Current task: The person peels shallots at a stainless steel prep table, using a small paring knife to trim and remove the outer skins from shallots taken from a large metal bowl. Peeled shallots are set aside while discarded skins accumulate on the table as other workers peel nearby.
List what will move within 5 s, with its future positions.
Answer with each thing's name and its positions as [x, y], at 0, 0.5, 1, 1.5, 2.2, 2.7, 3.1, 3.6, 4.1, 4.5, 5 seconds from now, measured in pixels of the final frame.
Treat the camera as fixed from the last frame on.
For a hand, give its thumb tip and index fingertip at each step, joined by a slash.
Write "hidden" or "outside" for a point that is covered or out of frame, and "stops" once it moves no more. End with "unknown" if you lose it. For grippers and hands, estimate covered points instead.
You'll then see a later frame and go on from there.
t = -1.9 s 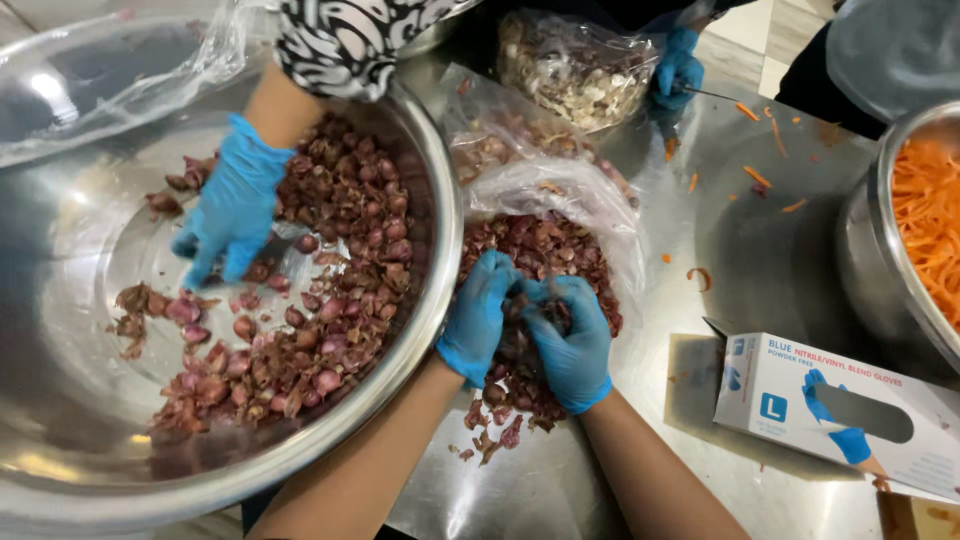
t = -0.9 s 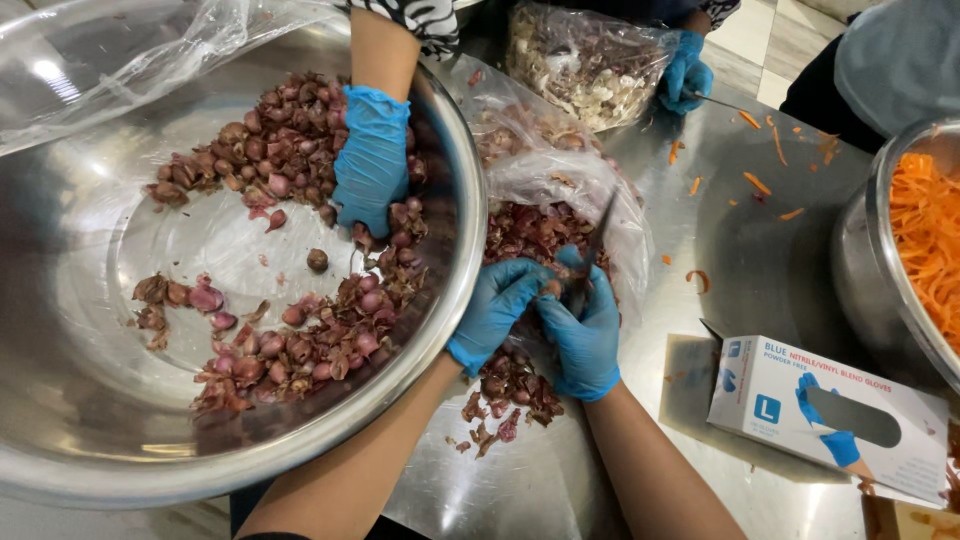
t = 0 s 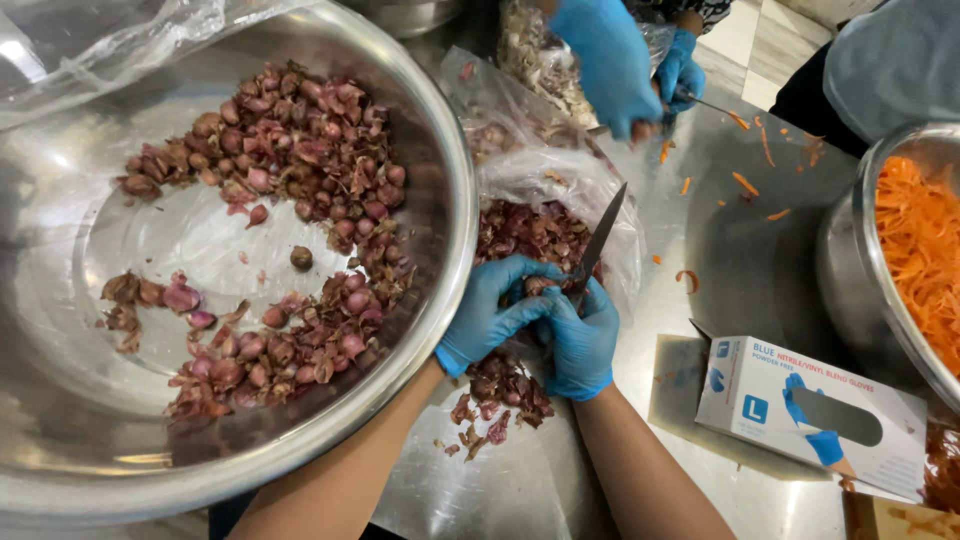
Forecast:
small paring knife: [594, 252] [607, 241] [611, 251] [537, 275] [537, 281] [554, 272] [580, 251] [561, 262] [544, 278] [525, 280] [518, 275]
small purple shallot: [538, 287] [524, 285] [518, 269] [528, 274] [526, 276] [540, 292] [547, 286] [529, 285] [526, 276] stops
left hand: [549, 308]/[552, 275] [512, 275]/[521, 280] [526, 275]/[524, 260] [528, 283]/[527, 264] [524, 281]/[524, 271] [540, 297]/[541, 288] [548, 300]/[537, 282] [535, 289]/[537, 280] [521, 276]/[527, 278] [512, 286]/[510, 256] [514, 285]/[521, 261]
right hand: [551, 291]/[549, 280] [566, 282]/[549, 277] [569, 291]/[582, 252] [546, 305]/[549, 258] [546, 313]/[545, 264] [558, 314]/[554, 285] [578, 295]/[565, 295] [570, 295]/[551, 299] [556, 304]/[557, 249] [533, 312]/[540, 253] [532, 306]/[537, 258]

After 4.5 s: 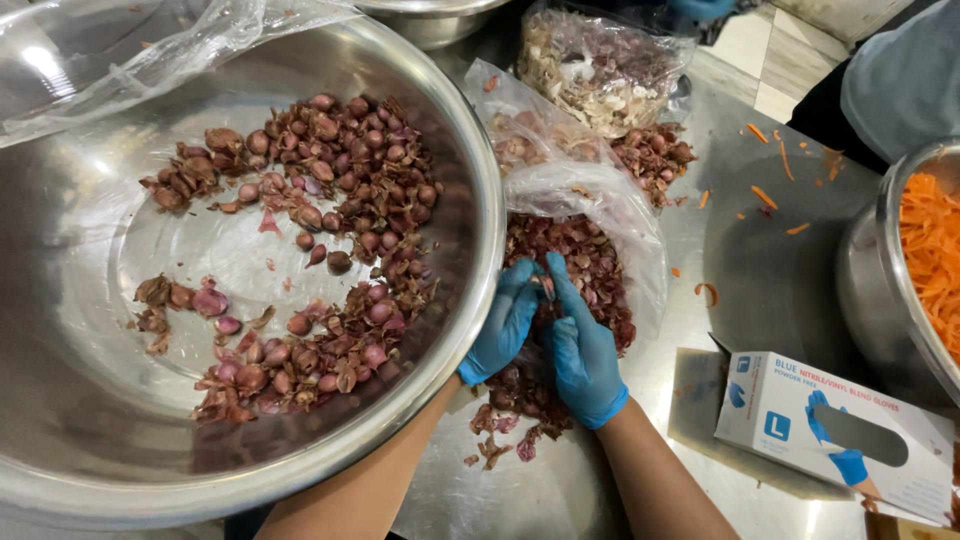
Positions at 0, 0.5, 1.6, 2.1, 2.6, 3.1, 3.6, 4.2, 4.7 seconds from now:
small paring knife: [546, 291] [539, 286] [594, 262] [564, 265] [564, 273] [562, 283] [575, 268] [569, 263] [545, 292]
left hand: [531, 297]/[529, 266] [534, 296]/[541, 272] [544, 284]/[551, 269] [550, 299]/[551, 272] [547, 292]/[549, 258] [546, 296]/[545, 279] [544, 284]/[546, 273] [551, 294]/[549, 275] [540, 296]/[539, 265]
right hand: [554, 324]/[562, 265] [553, 317]/[559, 270] [599, 292]/[578, 262] [569, 311]/[570, 262] [566, 313]/[575, 255] [567, 312]/[565, 272] [586, 306]/[569, 295] [578, 303]/[565, 295] [557, 319]/[563, 264]

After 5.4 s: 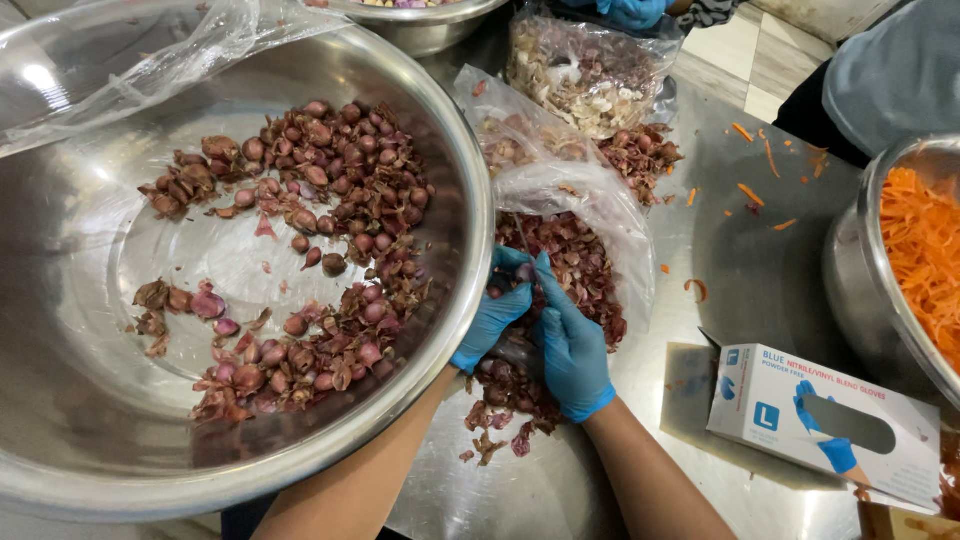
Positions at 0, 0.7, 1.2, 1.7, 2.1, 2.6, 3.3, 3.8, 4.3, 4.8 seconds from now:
small paring knife: [537, 288] [524, 272] [549, 277] [574, 261] [567, 261] [561, 273] [558, 261] [552, 260] [598, 262] [557, 271]
small purple shallot: [525, 273] [531, 270] [539, 278] [552, 273] [541, 274] stops
left hand: [530, 292]/[523, 267] [535, 296]/[528, 253] [543, 300]/[539, 273] [531, 284]/[529, 268] [543, 279]/[542, 268] [537, 269]/[534, 261] [537, 273]/[540, 260] [527, 272]/[537, 262] [538, 273]/[549, 265] [536, 277]/[540, 266]
right hand: [545, 310]/[543, 268] [542, 310]/[548, 259] [555, 306]/[553, 265] [577, 296]/[560, 267] [573, 301]/[559, 271] [574, 301]/[565, 262] [572, 293]/[551, 267] [561, 298]/[547, 268] [595, 290]/[595, 256] [565, 310]/[569, 257]

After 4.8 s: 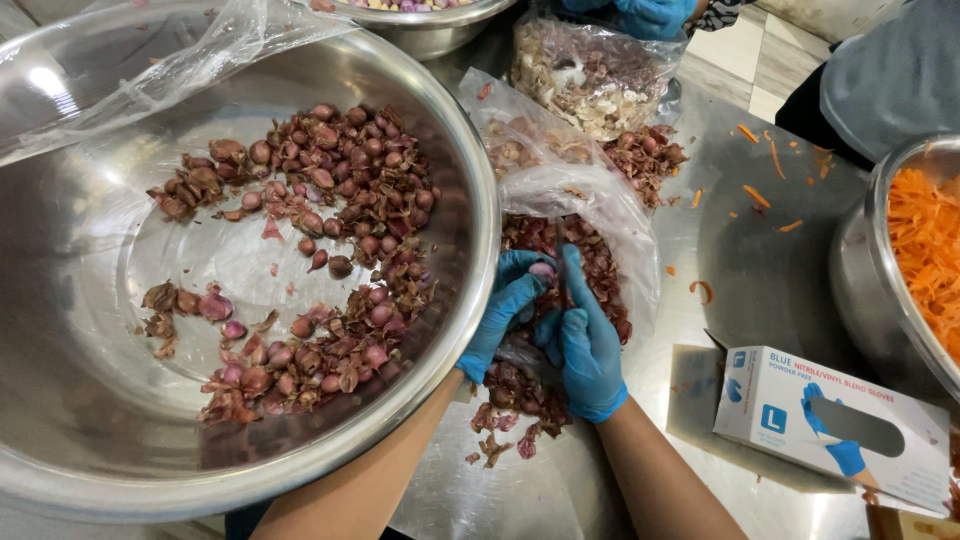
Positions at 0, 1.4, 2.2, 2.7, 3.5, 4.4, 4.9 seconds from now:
small paring knife: [562, 273] [556, 264] [538, 278] [556, 280] [562, 263] [546, 273] [583, 254]
small purple shallot: [542, 273] [535, 269] [540, 272] [543, 279] [539, 275] [536, 274] [560, 291]
left hand: [541, 279]/[545, 267] [544, 284]/[546, 261] [536, 279]/[538, 268] [539, 286]/[542, 269] [547, 280]/[544, 266] [538, 281]/[539, 267] [564, 295]/[568, 282]
right hand: [570, 312]/[574, 259] [569, 304]/[562, 268] [555, 315]/[561, 265] [561, 311]/[563, 266] [568, 304]/[566, 267] [558, 310]/[559, 263] [589, 289]/[575, 266]

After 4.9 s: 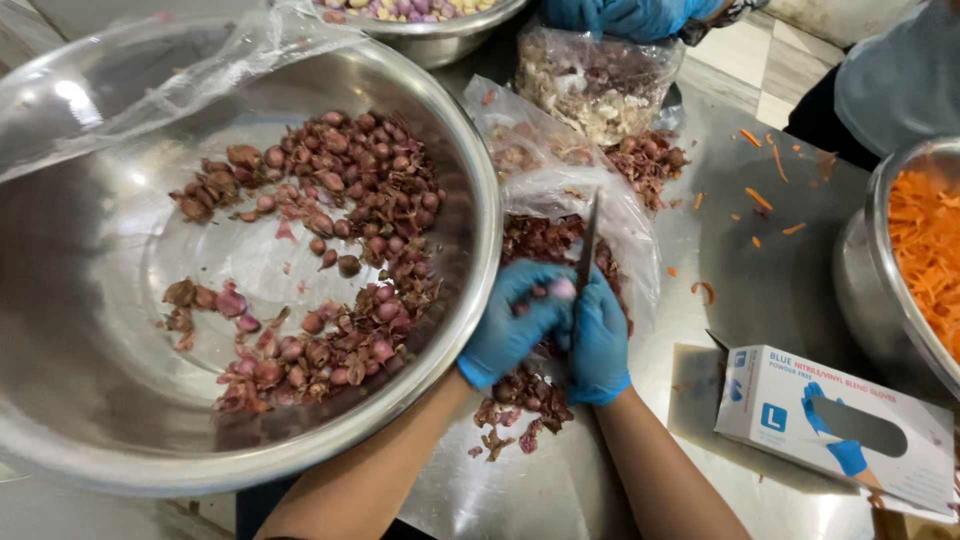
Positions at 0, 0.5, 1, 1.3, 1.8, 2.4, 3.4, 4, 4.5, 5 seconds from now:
small paring knife: [585, 255] [570, 221] [563, 235] [567, 225] [591, 255] [584, 267] [549, 297] [576, 279] [580, 269] [615, 261]
small reddish-brown shallot: hidden hidden hidden [581, 322] [534, 287] [531, 276] [535, 293] [552, 295] [557, 289] [536, 273]
left hand: [565, 293]/[569, 281] [659, 318]/[637, 249] [526, 156]/[540, 120] [596, 282]/[614, 285] [527, 275]/[535, 277] [532, 287]/[548, 264] [544, 308]/[533, 289] [551, 310]/[551, 288] [557, 308]/[557, 282] [538, 290]/[543, 265]
right hand: [591, 289]/[577, 267] [570, 279]/[565, 247] [565, 284]/[559, 256] [568, 298]/[567, 271] [589, 291]/[582, 254] [576, 308]/[585, 265] [558, 327]/[558, 273] [584, 319]/[563, 295] [579, 308]/[565, 293] [608, 294]/[595, 277]

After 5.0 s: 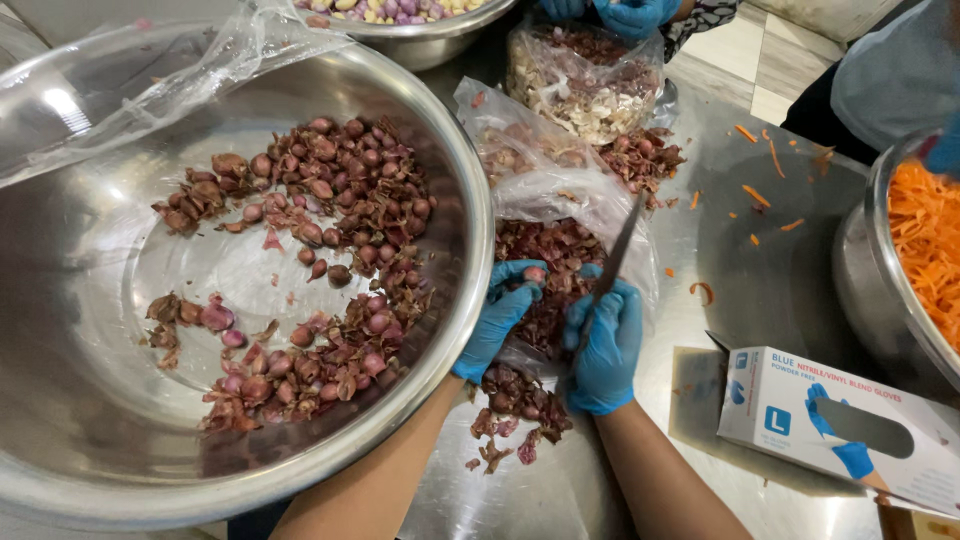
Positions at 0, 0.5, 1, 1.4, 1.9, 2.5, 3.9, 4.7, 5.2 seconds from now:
small paring knife: [612, 262] [532, 279] [534, 282] [545, 285] [553, 282] [553, 285] [553, 259] [560, 260] [547, 277]
left hand: [534, 293]/[539, 269] [532, 293]/[536, 276] [537, 295]/[539, 281] [539, 288]/[543, 281] [543, 282]/[549, 278] [545, 290]/[549, 284] [545, 286]/[543, 275] [535, 271]/[540, 263] [539, 281]/[537, 272]
right hand: [605, 296]/[592, 279] [548, 326]/[556, 269] [555, 322]/[552, 270] [558, 318]/[554, 272] [566, 320]/[562, 270] [563, 317]/[560, 271] [569, 308]/[561, 268] [571, 303]/[565, 260] [555, 316]/[553, 268]

